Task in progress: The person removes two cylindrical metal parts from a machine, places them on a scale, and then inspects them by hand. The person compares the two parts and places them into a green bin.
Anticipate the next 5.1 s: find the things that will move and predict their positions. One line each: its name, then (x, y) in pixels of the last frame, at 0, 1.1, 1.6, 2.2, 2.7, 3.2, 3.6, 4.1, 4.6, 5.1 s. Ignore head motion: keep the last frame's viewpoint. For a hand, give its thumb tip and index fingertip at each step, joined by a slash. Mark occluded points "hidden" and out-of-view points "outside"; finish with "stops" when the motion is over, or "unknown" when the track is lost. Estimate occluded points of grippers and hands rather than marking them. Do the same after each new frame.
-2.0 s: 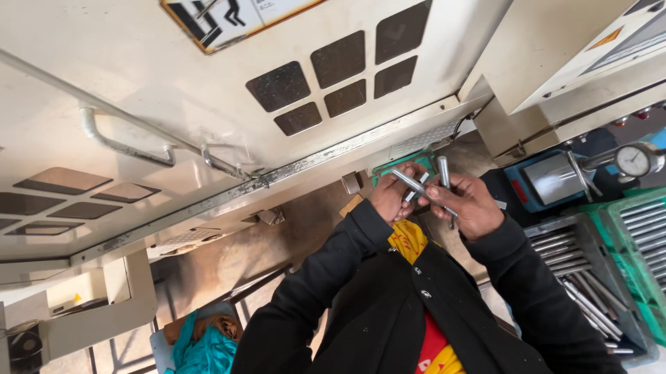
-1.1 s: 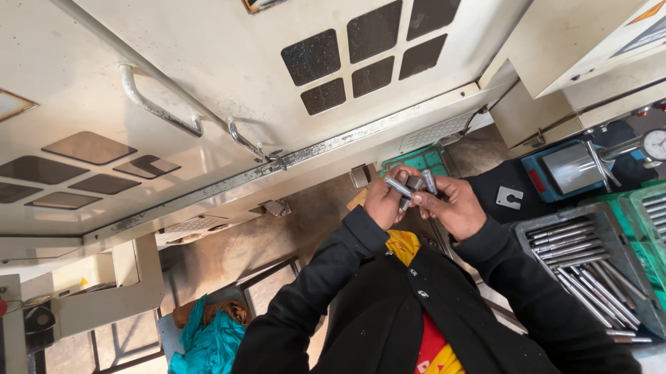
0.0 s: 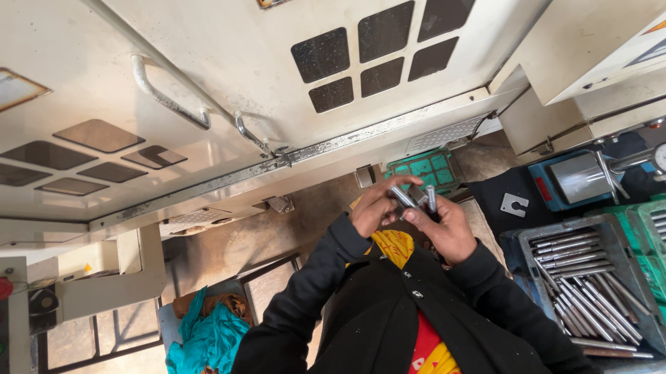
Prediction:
cylindrical steel shaft: (414, 207) (397, 217) (398, 207) (407, 212) (408, 222) (404, 213) (399, 214) (396, 218) (402, 224) (408, 228)
cylindrical steel shaft: (433, 206) (418, 218) (421, 220) (418, 232) (427, 215) (428, 206) (426, 211) (420, 211) (420, 216) (420, 230)
U-shaped metal gauge with rectangular slot: (413, 193) (405, 208) (402, 201) (384, 204) (373, 207) (391, 217) (394, 213) (392, 216) (396, 222) (416, 213)
left hand: (396, 200)/(417, 184) (394, 213)/(413, 200) (393, 205)/(406, 198) (405, 207)/(415, 204) (368, 195)/(382, 186) (384, 200)/(397, 199) (385, 196)/(402, 200) (385, 200)/(399, 201) (387, 211)/(400, 201) (409, 216)/(422, 209)
right hand: (408, 214)/(406, 208) (406, 219)/(403, 237) (405, 214)/(404, 221) (403, 228)/(409, 235) (416, 219)/(405, 219) (411, 217)/(405, 206) (408, 220)/(405, 209) (405, 223)/(401, 213) (406, 231)/(403, 221) (399, 241)/(407, 224)

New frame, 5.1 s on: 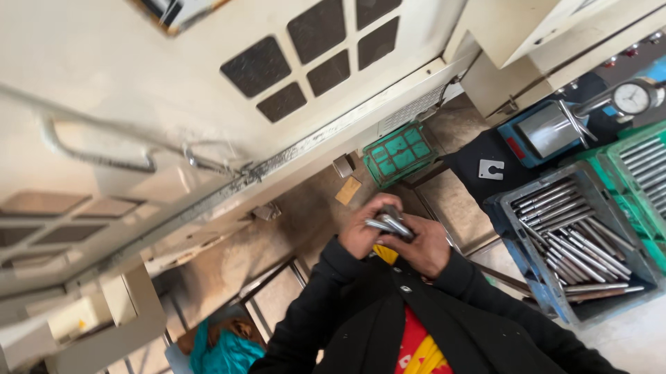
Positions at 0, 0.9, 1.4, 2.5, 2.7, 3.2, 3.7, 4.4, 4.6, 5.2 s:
cylindrical steel shaft: (388, 229) (500, 212) (535, 208) (546, 161) (525, 138) (511, 153) (541, 136) (504, 171) (500, 174) (496, 187)
cylindrical steel shaft: (401, 229) (515, 215) (549, 206) (561, 160) (530, 137) (513, 150) (546, 137) (528, 167) (525, 166) (513, 177)
U-shaped metal gauge with rectangular slot: (391, 213) (526, 197) hidden (452, 174) (440, 190) (474, 190) (508, 162) (526, 163) (532, 163) (554, 163)
square metal gauge plate with round notch: (491, 169) (491, 169) (491, 169) (491, 169) (491, 169) (491, 169) (524, 155) (468, 180) (470, 182) (474, 186)
left hand: (386, 218)/(396, 208) (512, 198)/(519, 196) (555, 197)/(565, 193) (431, 161)/(448, 165) (428, 180)/(436, 173) (471, 189)/(471, 173) (494, 148)/(504, 150) (468, 169)/(477, 166) (469, 164)/(480, 170) (477, 160)/(485, 173)
right hand: (382, 243)/(387, 224) (500, 221)/(503, 213) (534, 222)/(535, 217) (553, 171)/(545, 184) (523, 144)/(526, 133) (518, 169)/(522, 151) (534, 149)/(541, 142) (514, 178)/(505, 170) (511, 177)/(503, 172) (498, 194)/(492, 190)

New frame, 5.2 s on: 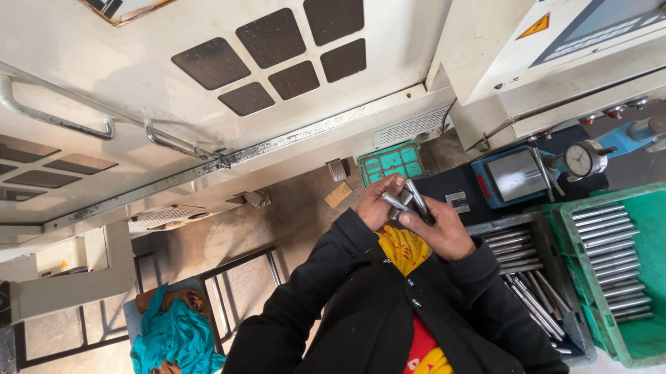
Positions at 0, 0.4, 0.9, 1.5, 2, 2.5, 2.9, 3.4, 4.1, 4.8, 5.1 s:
cylindrical steel shaft: (404, 209) (407, 206) (406, 208) (414, 216) (409, 216) (423, 222) (413, 214) (416, 211) (405, 217) (416, 230) (422, 236)
cylindrical steel shaft: (420, 203) (425, 204) (428, 204) (440, 223) (430, 213) (434, 223) (413, 201) (441, 210) (426, 211) (427, 233) (431, 240)
square metal gauge plate with round notch: (398, 204) (396, 201) (397, 202) (393, 195) (399, 207) (398, 204) (401, 213) (390, 203) (402, 211) (411, 220) (426, 225)
left hand: (398, 179)/(406, 194) (391, 180)/(400, 192) (392, 177)/(401, 193) (388, 176)/(395, 190) (396, 182)/(404, 200) (394, 181)/(396, 196) (408, 201)/(407, 205) (387, 184)/(398, 192) (404, 191)/(409, 204) (422, 198)/(418, 212) (436, 203)/(427, 218)
right hand: (403, 216)/(401, 211) (414, 207)/(411, 204) (411, 209)/(412, 206) (417, 221)/(420, 214) (411, 218)/(406, 221) (407, 218)/(411, 217) (409, 220)/(409, 204) (423, 216)/(417, 209) (406, 220)/(407, 219) (405, 240)/(414, 225) (410, 241)/(416, 234)

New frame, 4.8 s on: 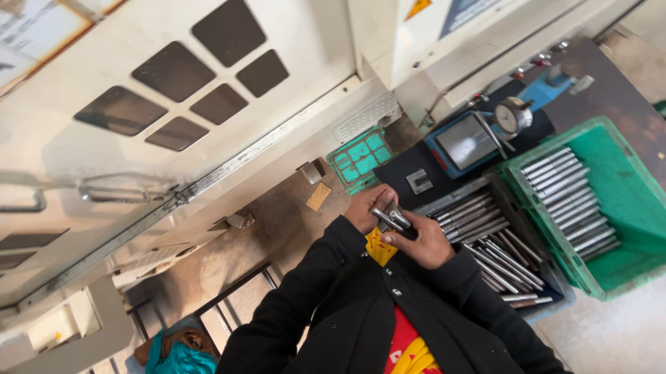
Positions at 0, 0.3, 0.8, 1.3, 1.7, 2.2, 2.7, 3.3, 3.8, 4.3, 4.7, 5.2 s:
cylindrical steel shaft: (393, 223) (401, 228) (419, 224) (417, 234) (379, 240) (321, 264) (314, 286) (305, 298) (306, 302) (300, 307) (307, 307) (329, 288)
cylindrical steel shaft: (405, 223) (411, 229) (429, 227) (425, 230) (388, 238) (346, 251) (335, 261) (340, 267) (335, 273) (333, 271) (341, 276) (344, 266)
square metal gauge plate with round notch: (386, 215) (402, 216) (388, 213) (399, 211) (419, 208) stops
left hand: (391, 192)/(393, 205) (406, 193)/(403, 209) (382, 204)/(385, 203) (409, 195)/(423, 195) (372, 221)/(383, 207) (304, 287)/(297, 258) (288, 302)/(290, 281) (279, 323)/(260, 306) (280, 326)/(270, 307) (264, 339)/(256, 313) (277, 325)/(276, 312) (223, 304)/(211, 288)
right hand: (385, 236)/(391, 218) (390, 235)/(396, 226) (408, 227)/(410, 230) (418, 224)/(406, 217) (381, 237)/(368, 238) (350, 270)/(348, 276) (341, 278)/(335, 280) (342, 294)/(333, 276) (336, 297)/(327, 277) (340, 298)/(329, 279) (343, 302)/(330, 280) (348, 295)/(340, 273)

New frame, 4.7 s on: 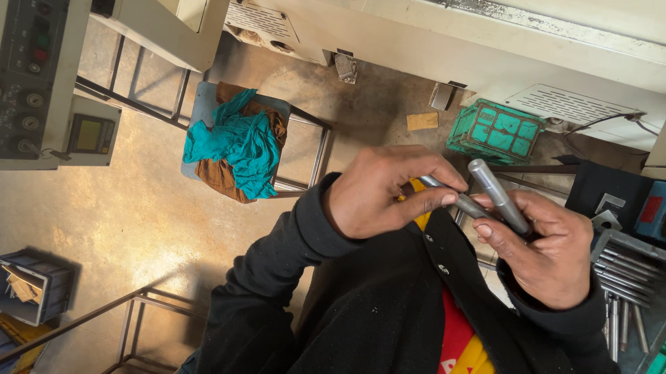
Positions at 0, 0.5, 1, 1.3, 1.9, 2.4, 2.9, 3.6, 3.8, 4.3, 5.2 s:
cylindrical steel shaft: (464, 203) (469, 199) (478, 199) (483, 194) (482, 182) (410, 172) (421, 169) (429, 171) (434, 173) (435, 171) (423, 172)
cylindrical steel shaft: (504, 204) (512, 198) (519, 191) (523, 187) (517, 181) (491, 188) (473, 201) (470, 204) (474, 201) (476, 199) (478, 183)
left hand: (455, 199)/(460, 186) (405, 126)/(406, 99) (454, 202)/(468, 190) (455, 197)/(463, 187) (429, 167)/(426, 123) (432, 158)/(451, 143) (454, 168)/(465, 170) (457, 167)/(477, 167) (466, 172)/(478, 172) (468, 170)/(479, 173) (464, 186)/(460, 167)
right hand: (480, 224)/(483, 195) (492, 223)/(491, 197) (513, 217)/(491, 200) (518, 215)/(493, 198) (514, 200)/(487, 190) (477, 198)/(476, 174) (478, 199)/(457, 195) (482, 206)/(457, 192) (487, 205)/(458, 186) (494, 182)/(460, 195) (482, 189)/(496, 154)

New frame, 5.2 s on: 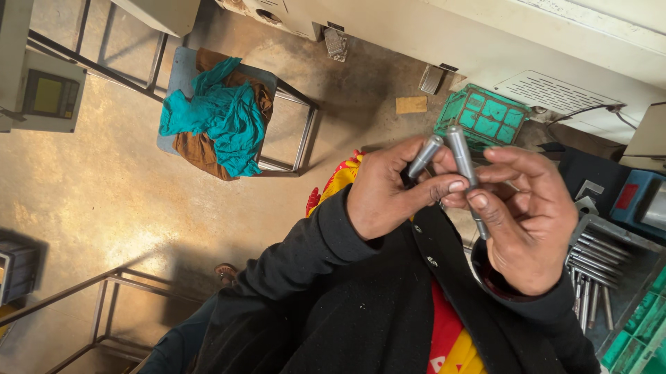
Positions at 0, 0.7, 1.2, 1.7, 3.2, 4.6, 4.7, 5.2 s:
cylindrical steel shaft: (415, 168) (418, 166) (409, 161) (413, 161) (431, 167) (419, 152) (422, 155) (415, 177)
cylindrical steel shaft: (469, 183) (472, 175) (487, 176) (471, 178) (471, 162) (438, 158) (440, 159) (426, 185)
left hand: (455, 185)/(453, 166) (462, 183)/(458, 168) (445, 162)/(442, 154) (447, 165)/(454, 153) (414, 130)/(454, 116) (407, 116)/(437, 110) (407, 114)/(439, 109) (415, 158)/(432, 153)
right hand: (473, 189)/(489, 155) (482, 180)/(501, 158) (511, 171)/(498, 146) (487, 184)/(473, 155) (459, 172)/(478, 142) (430, 192)/(469, 144) (432, 193)/(463, 142) (411, 198)/(406, 200)

